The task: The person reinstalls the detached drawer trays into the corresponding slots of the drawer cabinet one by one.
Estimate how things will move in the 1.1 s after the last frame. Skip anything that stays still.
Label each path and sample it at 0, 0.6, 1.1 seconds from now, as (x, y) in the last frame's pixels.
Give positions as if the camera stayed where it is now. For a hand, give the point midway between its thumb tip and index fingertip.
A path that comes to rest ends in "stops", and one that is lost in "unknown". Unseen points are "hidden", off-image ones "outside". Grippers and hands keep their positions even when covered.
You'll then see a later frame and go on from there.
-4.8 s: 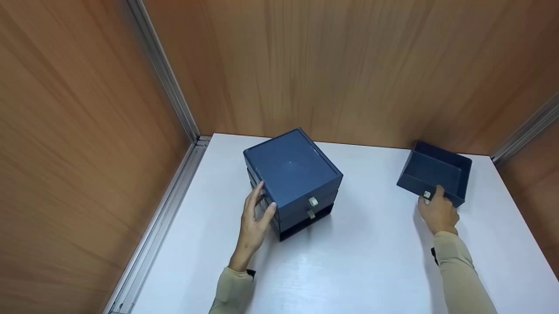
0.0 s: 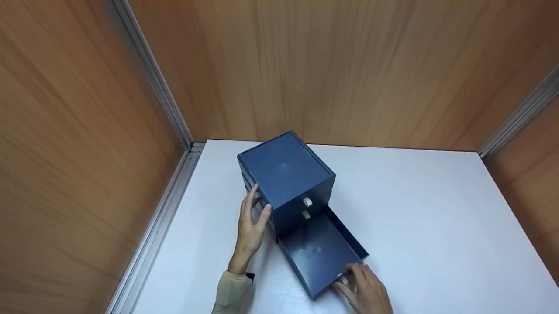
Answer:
dark blue drawer tray: (321, 252) (315, 244) (312, 239)
right hand: (336, 279) (325, 263) (319, 251)

